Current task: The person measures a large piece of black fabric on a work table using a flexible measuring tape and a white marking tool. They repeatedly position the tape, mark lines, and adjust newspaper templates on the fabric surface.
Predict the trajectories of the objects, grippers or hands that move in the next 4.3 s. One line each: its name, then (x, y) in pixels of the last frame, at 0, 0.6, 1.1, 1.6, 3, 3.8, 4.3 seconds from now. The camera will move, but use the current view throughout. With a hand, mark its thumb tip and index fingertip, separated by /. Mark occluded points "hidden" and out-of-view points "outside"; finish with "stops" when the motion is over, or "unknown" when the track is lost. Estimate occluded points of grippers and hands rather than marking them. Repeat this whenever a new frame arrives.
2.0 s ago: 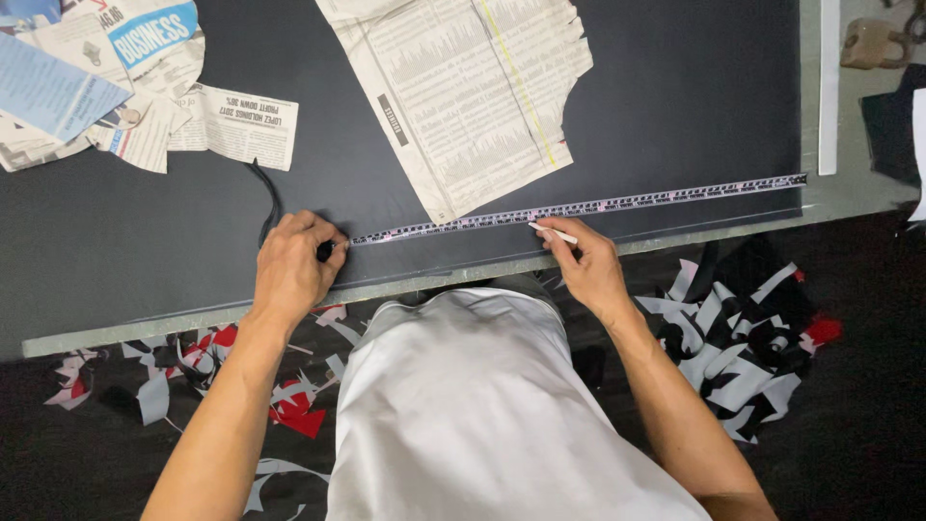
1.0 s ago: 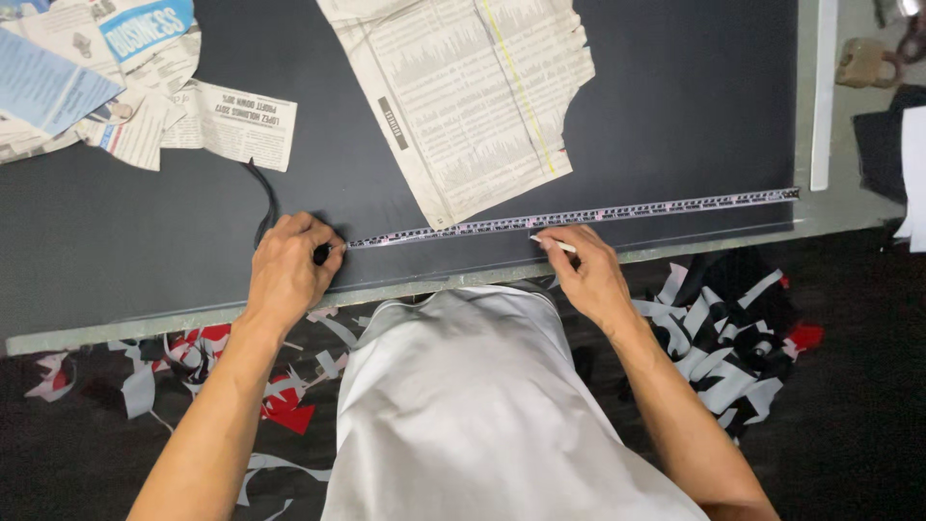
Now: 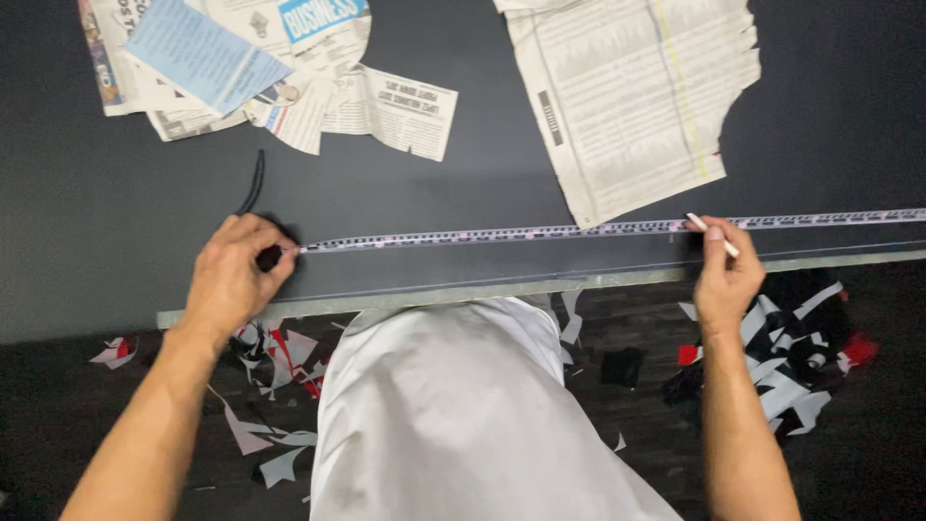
tape measure with black case: (600, 229) (547, 232) (534, 232) (539, 232) (552, 195) (612, 193) (647, 6)
white marking pencil: (712, 234) (566, 228) (392, 262) (388, 258) outside outside hidden
bunch of newspaper cutouts with blue print: (275, 65) (275, 65) (275, 65) (275, 65) (173, 2) (214, 53) (214, 53)
left hand: (291, 252)/(287, 244) (283, 255)/(280, 247) (282, 255)/(279, 248) (282, 254)/(276, 246) (295, 260)/(284, 258) (327, 290)/(316, 280) (320, 226)/(313, 218)
right hand: (714, 228)/(704, 219) (564, 234)/(558, 222) (386, 265)/(375, 248) (383, 262)/(374, 250) (203, 32)/outside outside outside

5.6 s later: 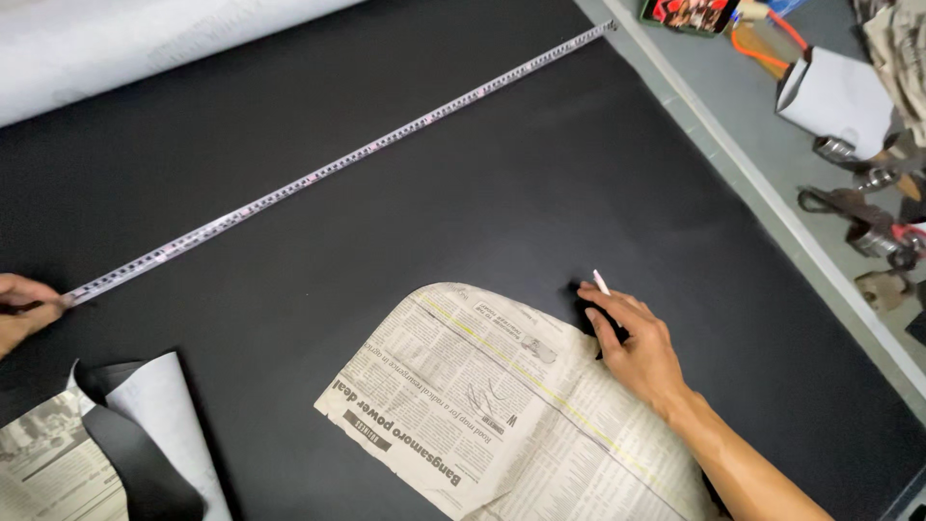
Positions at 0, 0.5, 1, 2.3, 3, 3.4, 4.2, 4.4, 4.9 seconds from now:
tape measure with black case: (340, 164) (327, 167) (327, 168) (289, 183) (277, 188) (280, 188) (349, 158) (358, 152) (362, 152)
white marking pencil: (600, 284) (593, 289) (593, 288) (173, 253) (136, 264) (141, 262) (435, 130) (424, 131) (427, 135)
left hand: (81, 291)/(77, 296) (91, 278)/(88, 303) (70, 296)/(67, 303) (59, 300)/(35, 298) (62, 297)/(39, 297) (62, 296)/(43, 297) (52, 307)/(36, 297) (50, 309)/(36, 303) (46, 313)/(34, 305)
right hand: (589, 316)/(580, 291) (581, 322)/(572, 297) (580, 321)/(573, 295) (177, 261)/(163, 247) (149, 268)/(137, 259) (153, 262)/(146, 255) (435, 130)/(432, 120) (435, 135)/(432, 126) (433, 134)/(430, 128)

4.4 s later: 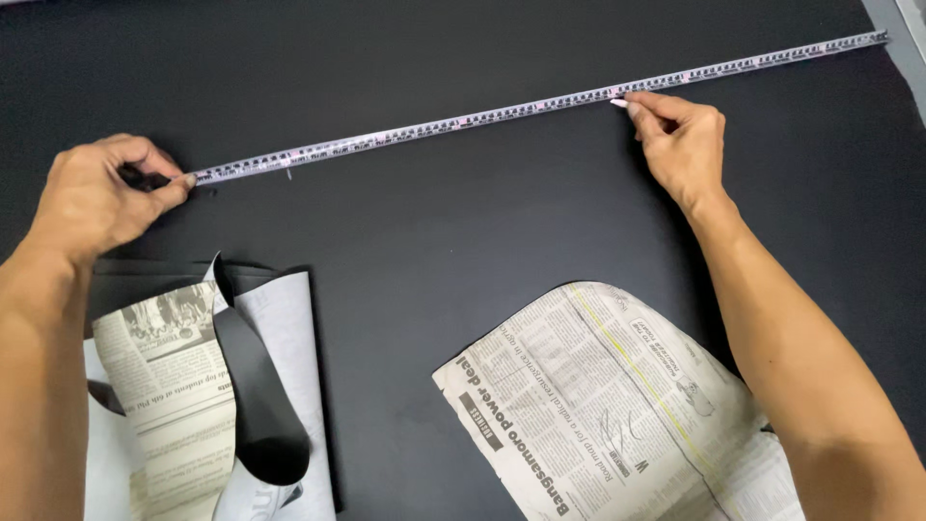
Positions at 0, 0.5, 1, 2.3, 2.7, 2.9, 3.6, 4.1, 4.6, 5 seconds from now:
tape measure with black case: (528, 109) (530, 109) (534, 108) (528, 109) (527, 109) (522, 109) (496, 120) (525, 284) (773, 497) outside
white marking pencil: (622, 103) (625, 109) (624, 102) (629, 106) (629, 107) (628, 106) (652, 152) (644, 456) outside outside
large newspaper template with yellow line: (629, 441) (629, 441) (629, 441) (629, 441) (629, 441) (629, 441) (629, 441) (641, 468) (712, 494) (730, 506)
left hand: (186, 193)/(175, 183) (181, 196)/(172, 185) (183, 191)/(169, 185) (182, 194)/(169, 188) (179, 193)/(163, 189) (176, 190)/(162, 190) (173, 193)/(176, 193) outside/(145, 520) outside outside
right hand: (636, 111)/(633, 100) (635, 110)/(632, 101) (637, 105)/(635, 95) (648, 112)/(635, 100) (648, 109)/(635, 96) (650, 110)/(637, 102) (684, 186)/(658, 164) outside/(634, 468) outside outside

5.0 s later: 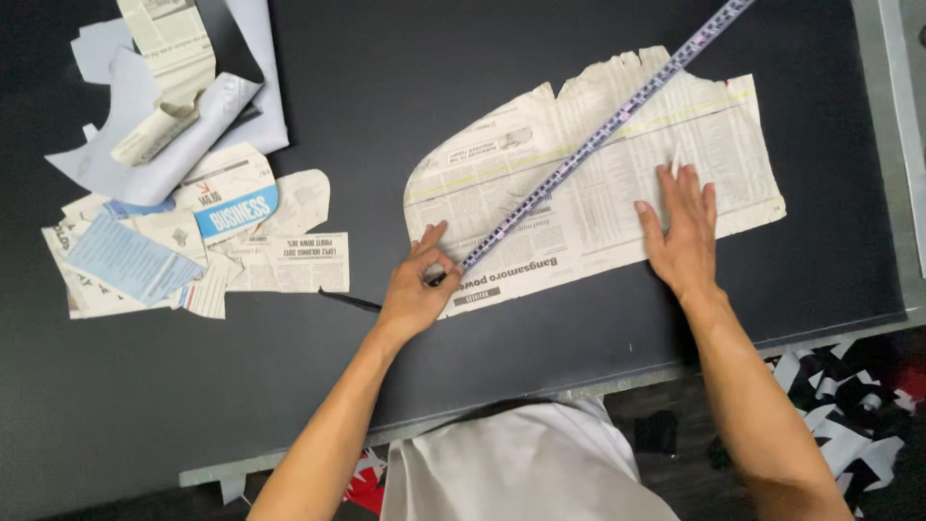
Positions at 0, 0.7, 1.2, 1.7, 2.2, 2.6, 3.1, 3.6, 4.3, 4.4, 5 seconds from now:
tape measure with black case: (600, 136) (652, 161) (610, 213) (565, 230) (610, 201) (607, 198) (592, 203) stops
white marking pencil: (676, 161) (777, 136) (853, 135) (682, 141) (711, 142) (778, 150) (754, 151) stops
left hand: (458, 273)/(450, 279) (443, 291)/(436, 296) (308, 370)/(304, 361) (276, 345)/(275, 334) (421, 264)/(429, 247) (411, 268)/(435, 244) (394, 276)/(432, 246) (386, 277)/(422, 247) (391, 284)/(426, 246) (390, 285)/(426, 246) (446, 297)/(426, 246)
right hand: (641, 207)/(665, 169) (734, 176)/(759, 146) (780, 175)/(821, 140) (645, 191)/(668, 150) (657, 188)/(698, 149) (716, 187)/(762, 153) (711, 187)/(740, 160) (712, 194)/(730, 169) (721, 201)/(738, 174) (720, 200)/(739, 173) (714, 191)/(734, 167)

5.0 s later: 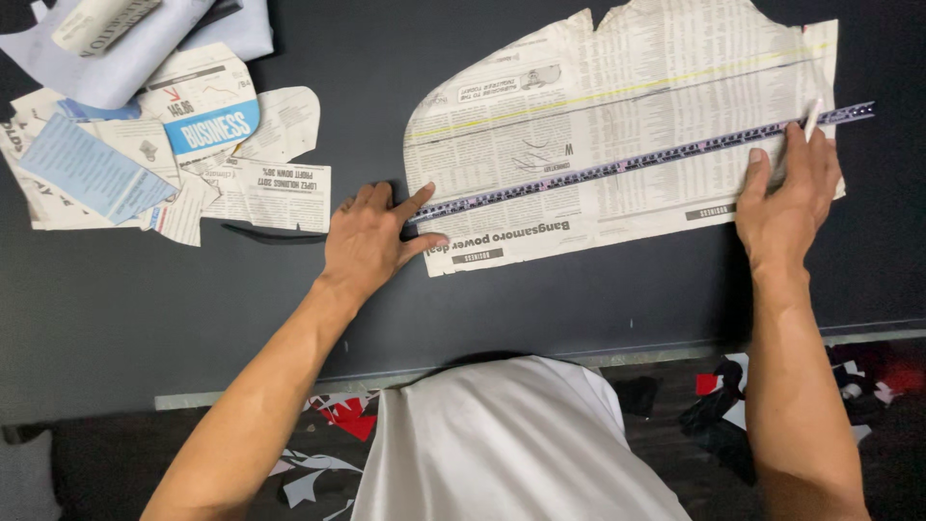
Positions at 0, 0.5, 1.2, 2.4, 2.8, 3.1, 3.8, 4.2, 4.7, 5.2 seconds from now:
left hand: (444, 249)/(428, 189) (425, 224)/(429, 192) (421, 218)/(429, 191) (384, 225)/(427, 188) (384, 222)/(425, 187) (383, 205)/(424, 182) stops
right hand: (761, 162)/(790, 137) (759, 155)/(796, 129) (754, 156)/(802, 130) (766, 172)/(793, 146) (765, 172)/(794, 146) (766, 169)/(799, 139) (764, 164)/(801, 130) (757, 161)/(805, 124) (758, 163)/(805, 126) (762, 165)/(802, 135)

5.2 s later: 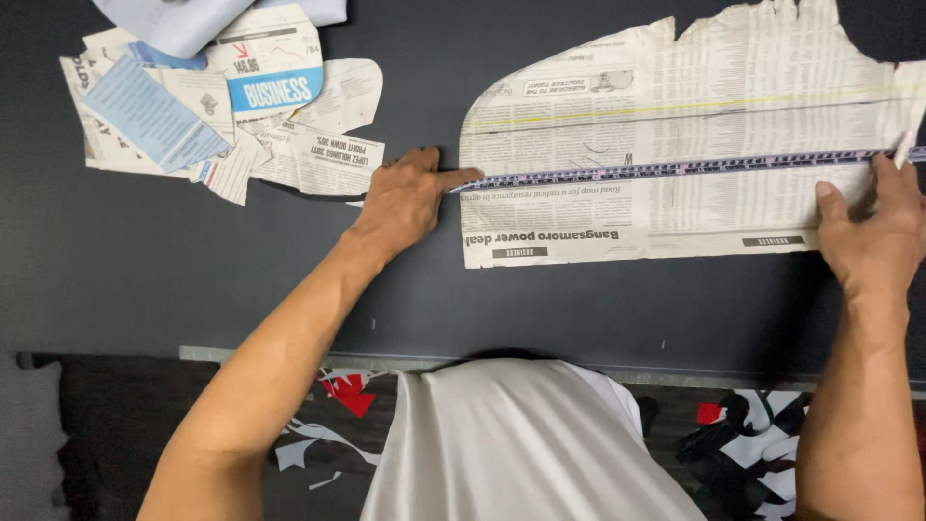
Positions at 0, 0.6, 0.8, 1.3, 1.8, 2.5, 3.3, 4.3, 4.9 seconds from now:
tape measure with black case: (687, 168) (692, 168) (682, 166) (665, 169) (688, 169) (671, 166) (661, 173) stops
left hand: (435, 185)/(477, 171) (433, 193)/(482, 171) (438, 189)/(481, 174) (434, 194)/(478, 177) (431, 193)/(480, 173) (430, 191)/(477, 174) (439, 190)/(463, 167) (434, 185)/(438, 183) (437, 189)/(457, 162)
right hand: (825, 199)/(874, 174) (829, 193)/(883, 165) (824, 193)/(885, 161) (818, 190)/(892, 156) (803, 199)/(820, 190) (803, 197)/(801, 199) (825, 184)/(814, 181) (831, 181)/(845, 173) (834, 188)/(888, 163)

